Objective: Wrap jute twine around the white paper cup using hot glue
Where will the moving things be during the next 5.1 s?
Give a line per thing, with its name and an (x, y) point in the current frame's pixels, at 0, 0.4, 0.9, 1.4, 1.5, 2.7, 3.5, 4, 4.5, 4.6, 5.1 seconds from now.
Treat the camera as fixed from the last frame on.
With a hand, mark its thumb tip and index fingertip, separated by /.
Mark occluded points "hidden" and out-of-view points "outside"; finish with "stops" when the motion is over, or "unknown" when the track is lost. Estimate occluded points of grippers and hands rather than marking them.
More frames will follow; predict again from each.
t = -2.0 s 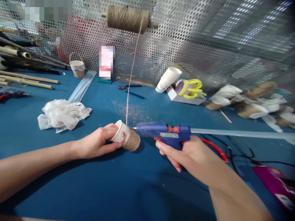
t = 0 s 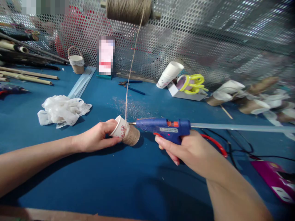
white paper cup partly wrapped in twine: (126, 131) (126, 131) (127, 132) (127, 133) (128, 134) (131, 140) (133, 138) (129, 137) stops
blue hot glue gun: (165, 128) (161, 125) (168, 103) (159, 103) (165, 107) stops
jute twine strand: (130, 72) (130, 72) (130, 72) (130, 72) (130, 72) (144, 78) (141, 74) (139, 73) stops
left hand: (121, 139)/(122, 141) (121, 139)/(123, 141) (121, 139)/(121, 142) (122, 140)/(124, 141) (123, 140)/(124, 141) (124, 148)/(123, 152) (124, 150)/(127, 153) (126, 150)/(127, 138) (124, 134)/(126, 142) (123, 135)/(126, 143) (122, 137)/(123, 143)
right hand: (155, 137)/(171, 152) (152, 135)/(167, 150) (162, 106)/(165, 113) (151, 103)/(150, 107) (131, 107)/(130, 113) (135, 117)/(137, 121) (134, 119)/(137, 124) (133, 121)/(136, 127) (131, 124)/(135, 127) (131, 123)/(135, 127) (132, 121)/(134, 124)

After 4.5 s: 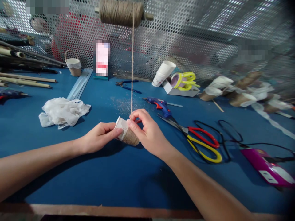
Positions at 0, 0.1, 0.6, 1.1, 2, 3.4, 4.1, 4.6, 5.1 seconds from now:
blue hot glue gun: (159, 104) (159, 104) (159, 104) (159, 104) (159, 104) (160, 103) (170, 113) (162, 131) (160, 135)
jute twine strand: (132, 74) (133, 74) (133, 73) (130, 73) (128, 72) (108, 83) stops
left hand: (123, 130)/(125, 138) (122, 131)/(125, 139) (122, 133)/(123, 139) (123, 131)/(123, 132) (125, 139)/(125, 136) (125, 140)/(127, 137) (121, 136)/(122, 135) (123, 133)/(125, 133) (122, 133)/(124, 132)
right hand: (130, 121)/(133, 124) (130, 120)/(133, 123) (131, 118)/(132, 121) (128, 121)/(129, 124) (124, 117)/(125, 119) (159, 105)/(160, 103) (160, 121)/(159, 123) (154, 139)/(165, 156) (153, 142)/(154, 149)

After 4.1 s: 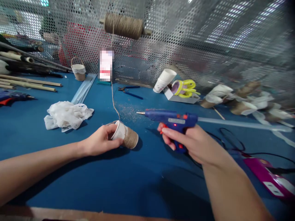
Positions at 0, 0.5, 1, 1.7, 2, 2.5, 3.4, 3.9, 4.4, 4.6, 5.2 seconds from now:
blue hot glue gun: (171, 121) (164, 138) (164, 143) (164, 140) (165, 142) (165, 144) (163, 146) (165, 142) (164, 138) (165, 141) (165, 141)
right hand: (162, 127)/(160, 129) (155, 145)/(166, 162) (155, 148)/(155, 155) (155, 146)/(158, 158) (156, 146)/(156, 153) (157, 146)/(155, 152) (157, 150)/(155, 156) (156, 149)/(156, 155) (156, 144)/(157, 156) stops

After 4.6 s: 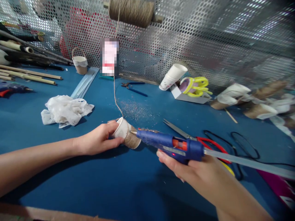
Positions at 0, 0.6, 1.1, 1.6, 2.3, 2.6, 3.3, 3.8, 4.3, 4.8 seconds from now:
blue hot glue gun: (171, 145) (170, 144) (169, 146) (168, 147) (169, 139) (169, 147) (169, 136) (171, 135) (172, 135) (173, 136)
right hand: (161, 151)/(160, 158) (161, 150)/(158, 158) (160, 153)/(158, 160) (159, 153)/(159, 162) (160, 147)/(162, 161) (159, 154)/(158, 161) (160, 144)/(167, 158) (160, 144)/(167, 155) (161, 144)/(164, 152) (161, 146)/(167, 156)

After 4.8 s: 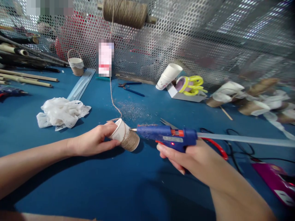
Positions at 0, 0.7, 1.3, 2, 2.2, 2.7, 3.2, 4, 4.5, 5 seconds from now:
white paper cup partly wrapped in twine: (125, 135) (126, 135) (127, 134) (131, 145) (132, 146) (131, 148) (132, 150) (129, 145) (131, 147) (132, 148)
blue hot glue gun: (169, 136) (170, 134) (170, 104) (168, 110) stops
jute twine strand: (111, 84) (111, 84) (111, 84) (113, 81) (107, 86) (146, 74) (104, 87) (119, 95) (117, 95) (119, 93)
left hand: (120, 141)/(122, 142) (120, 141)/(121, 142) (120, 141)/(119, 142) (123, 152)/(120, 156) (123, 154)/(120, 158) (123, 152)/(126, 149) (123, 155)/(125, 156) (125, 150)/(129, 145) (125, 152)/(129, 148) (125, 154)/(124, 156)
right hand: (158, 145)/(163, 155) (159, 143)/(162, 150) (168, 105)/(166, 107) (116, 113)/(113, 127) (124, 108)/(124, 113) (163, 89)/(160, 95) (137, 110)/(136, 123) (150, 118)/(151, 122) (147, 119)/(148, 122) (142, 121)/(142, 125)

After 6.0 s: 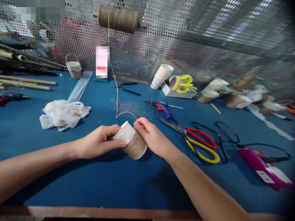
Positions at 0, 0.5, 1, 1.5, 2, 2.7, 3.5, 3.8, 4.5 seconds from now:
white paper cup partly wrapped in twine: (130, 141) (129, 142) (131, 138) (127, 137) (128, 135) (125, 134) (132, 142) (127, 133) (125, 130)
blue hot glue gun: (160, 106) (160, 106) (160, 106) (160, 106) (160, 106) (160, 106) (160, 106) (161, 105) (166, 122)
jute twine strand: (118, 93) (116, 93) (117, 92) (116, 94) (113, 94) (112, 89) (107, 90) stops
left hand: (126, 143)/(126, 143) (128, 148)/(125, 148) (128, 146)/(128, 150) (126, 136)/(127, 140) (126, 137)/(129, 139) (127, 141)/(127, 139) (132, 149)/(131, 147) (126, 141)/(128, 138) (124, 135)/(126, 134)
right hand: (133, 122)/(135, 129) (133, 122)/(136, 129) (136, 122)/(138, 128) (133, 125)/(134, 131) (134, 125)/(136, 131) (130, 126)/(131, 129) (126, 109)/(126, 112) (160, 103)/(160, 102) (155, 133)/(155, 136)

